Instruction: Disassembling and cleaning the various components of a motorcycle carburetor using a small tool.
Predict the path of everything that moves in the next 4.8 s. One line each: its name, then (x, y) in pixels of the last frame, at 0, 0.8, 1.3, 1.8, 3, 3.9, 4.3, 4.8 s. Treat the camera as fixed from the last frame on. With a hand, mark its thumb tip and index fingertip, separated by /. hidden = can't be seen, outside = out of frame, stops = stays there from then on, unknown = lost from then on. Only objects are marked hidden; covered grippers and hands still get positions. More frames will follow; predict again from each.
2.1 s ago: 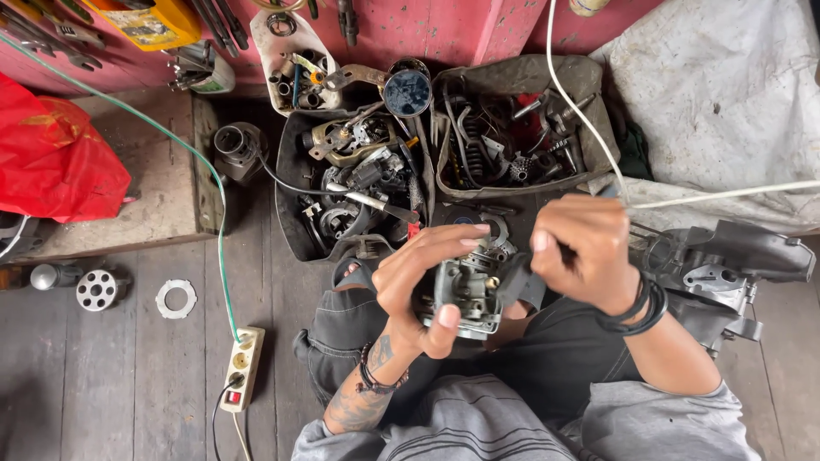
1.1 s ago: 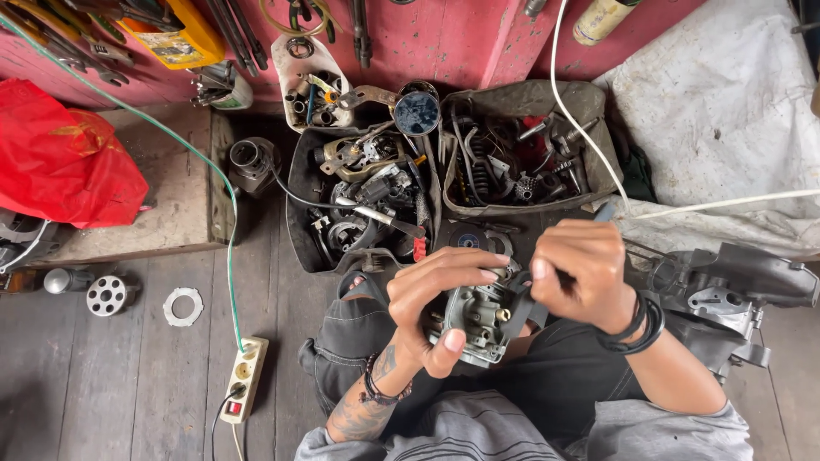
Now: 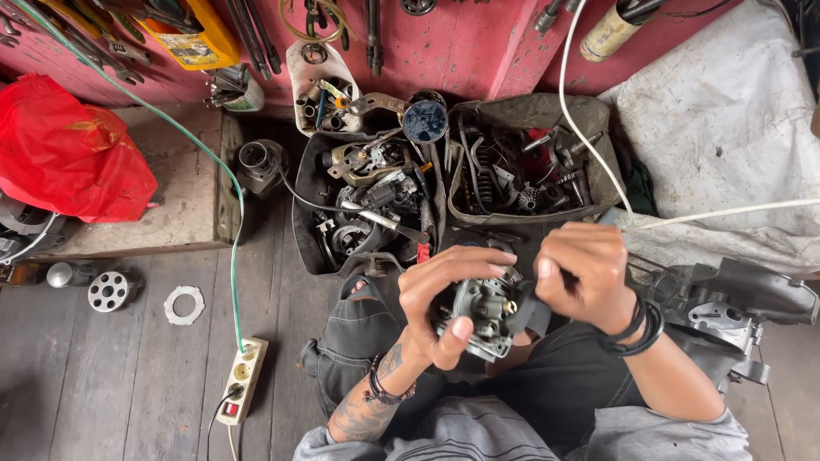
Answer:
gray metal carburetor body: (484, 315) (486, 309) (485, 316) (467, 301) (477, 308) (470, 296) (464, 293) (465, 270)
dark gray cleaning brush: (565, 274) (571, 258) (564, 277) (587, 273) (563, 294) (551, 317) (560, 306) (560, 276)
left hand: (467, 325)/(503, 275) (465, 315)/(502, 268) (459, 319)/(503, 273) (425, 295)/(483, 258) (439, 302)/(494, 266) (437, 295)/(475, 256) (430, 286)/(471, 253) (417, 245)/(469, 222)
right hand: (543, 251)/(554, 281) (548, 240)/(561, 272) (542, 253)/(554, 285) (555, 247)/(562, 278) (520, 328)/(528, 289) (559, 332)/(538, 298) (548, 309)/(529, 288) (525, 281)/(521, 262)

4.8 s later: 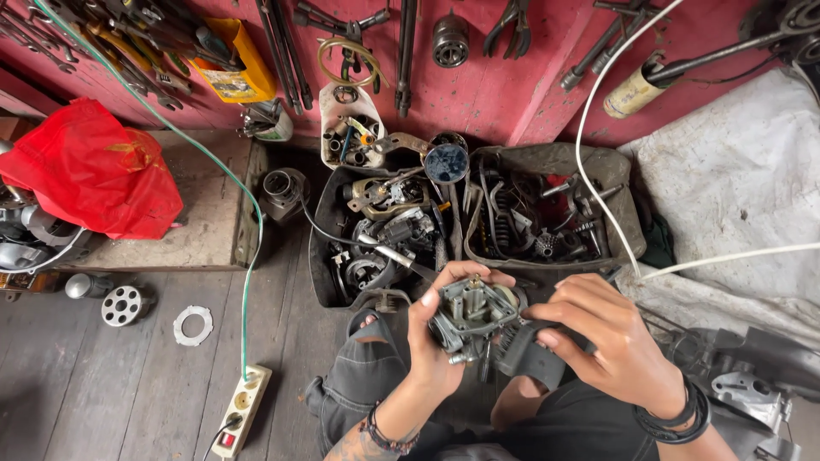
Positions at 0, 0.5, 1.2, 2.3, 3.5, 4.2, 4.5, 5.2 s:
gray metal carburetor body: (475, 321) (486, 305) (480, 298) (465, 303) (452, 283) stops
dark gray cleaning brush: (573, 337) (575, 313) (582, 293) (540, 338) (716, 394) (754, 438) outside (558, 315)
left hand: (429, 293)/(483, 273) (466, 299)/(496, 260) (477, 303)/(487, 253) (474, 347)/(467, 246) (432, 287)/(452, 235) (430, 288)/(452, 240) (430, 286)/(450, 238) (439, 282)/(457, 243)
right hand: (537, 337)/(534, 317) (533, 327)/(543, 305) (529, 308)/(547, 292) (515, 325)/(509, 330) (639, 398)/(655, 392) outside outside (524, 314)/(529, 309)

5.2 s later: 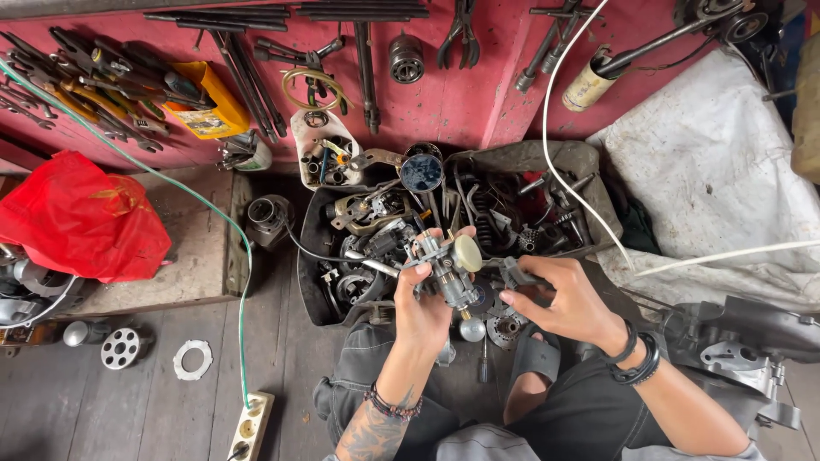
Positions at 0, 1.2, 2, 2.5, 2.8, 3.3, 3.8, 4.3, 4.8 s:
gray metal carburetor body: (445, 268) (452, 275) (458, 278) (452, 277) (462, 280) (469, 289) (460, 288) (453, 289) (470, 299)
dark gray cleaning brush: (538, 284) (526, 289) (525, 281) (523, 292) (530, 273) (526, 280) (522, 289) (521, 306) (528, 299)
left hand: (426, 268)/(438, 232) (453, 287)/(453, 245) (466, 292)/(459, 247) (458, 293)/(450, 248) (464, 302)/(458, 248) (479, 313)/(467, 256) (471, 310)/(459, 254) (464, 316)/(454, 259) (477, 324)/(467, 262)
right hand: (508, 288)/(512, 283) (523, 270)/(520, 305) (522, 265)/(520, 302) (518, 276)/(520, 310) (530, 274)/(526, 303) (525, 278)/(522, 307) (520, 286)/(521, 318) (518, 303)/(523, 330) (525, 296)/(527, 328)

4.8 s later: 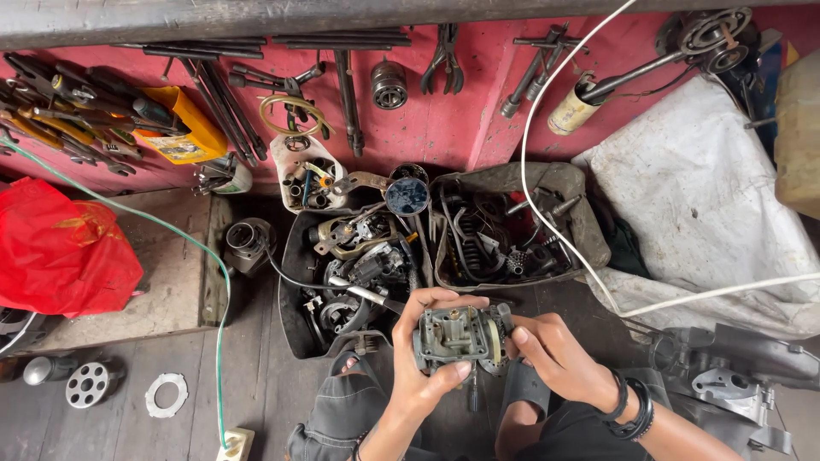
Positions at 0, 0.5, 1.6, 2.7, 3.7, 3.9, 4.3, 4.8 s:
gray metal carburetor body: (457, 338) (458, 332) (458, 317) (457, 320) (465, 322) (470, 326) (471, 325) (462, 318)
dark gray cleaning brush: (518, 332) (526, 317) (528, 347) (546, 355) (548, 339) (545, 341) (549, 342) (563, 356)
left hand: (464, 368)/(454, 298) (463, 364)/(457, 297) (466, 345)/(457, 277) (454, 339)/(451, 275) (473, 346)/(462, 280) (478, 350)/(466, 284) (478, 348)/(466, 284) (463, 336)/(448, 277)
right hand: (514, 329)/(516, 361) (531, 316)/(513, 323) (529, 345)/(531, 357) (515, 358)/(519, 345) (503, 362)/(535, 336) (499, 372)/(535, 342) (506, 365)/(536, 339) (571, 362)/(584, 348)

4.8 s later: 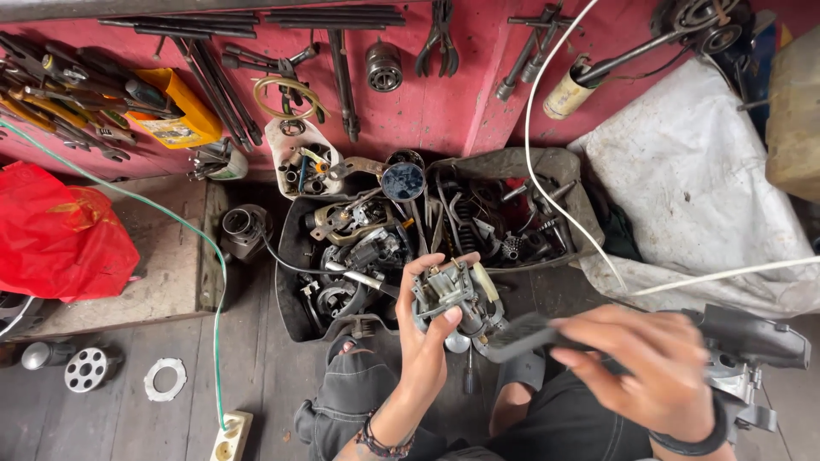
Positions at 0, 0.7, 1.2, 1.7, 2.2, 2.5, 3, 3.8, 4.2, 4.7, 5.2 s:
gray metal carburetor body: (456, 298) (459, 300) (453, 296) (452, 303) (458, 304) (473, 302) (508, 299) (537, 314) (551, 321) (657, 441) (647, 438)
dark gray cleaning brush: (556, 334) (533, 306) (533, 302) (523, 327) (541, 312) (555, 310) (588, 316) (617, 335) (621, 360) (749, 443) outside
left hand: (457, 316)/(443, 258) (453, 306)/(436, 249) (470, 320)/(431, 250) (472, 344)/(441, 255) (488, 362)/(443, 253) (485, 365)/(461, 249) (504, 355)/(506, 252) (558, 384)/(543, 244) (568, 390)/(564, 265) outside/(706, 400) outside/(698, 405)
right hand: (564, 340)/(577, 327) (495, 314)/(514, 300) (496, 311)/(524, 297) (485, 343)/(510, 321) (497, 328)/(520, 307) (516, 327)/(535, 305) (563, 323)/(570, 317) (605, 330)/(606, 337) (594, 364)/(605, 360) (753, 447)/(710, 429) (725, 457)/(720, 457)

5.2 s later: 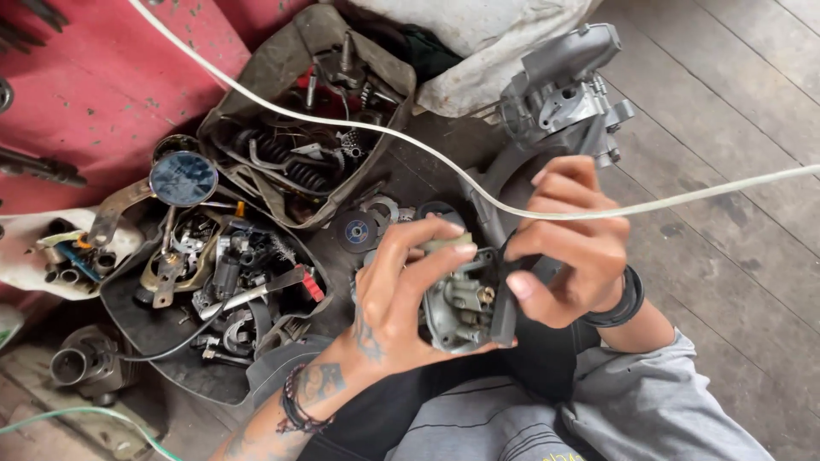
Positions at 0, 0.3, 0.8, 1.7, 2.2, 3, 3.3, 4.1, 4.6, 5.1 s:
gray metal carburetor body: (457, 301) (461, 302) (458, 303) (451, 295) (465, 304) (466, 304) (462, 303) (444, 308) outside outside
dark gray cleaning brush: (523, 260) (540, 248) (524, 241) (541, 248) (552, 223) (541, 235) (538, 236) (507, 246) (249, 453) outside
left hand: (515, 325)/(465, 241) (514, 319)/(461, 256) (505, 310)/(468, 270) (501, 307)/(451, 253) (519, 334)/(463, 250) (515, 330)/(458, 253) (509, 333)/(454, 256) (495, 333)/(424, 251) outside outside
right hand: (509, 266)/(516, 256) (512, 247)/(522, 245) (507, 245)/(519, 240) (506, 237)/(534, 246) (518, 212)/(548, 222) (508, 241)/(538, 241) (504, 243)/(531, 245) (468, 247)/(487, 254) outside/(253, 440) outside

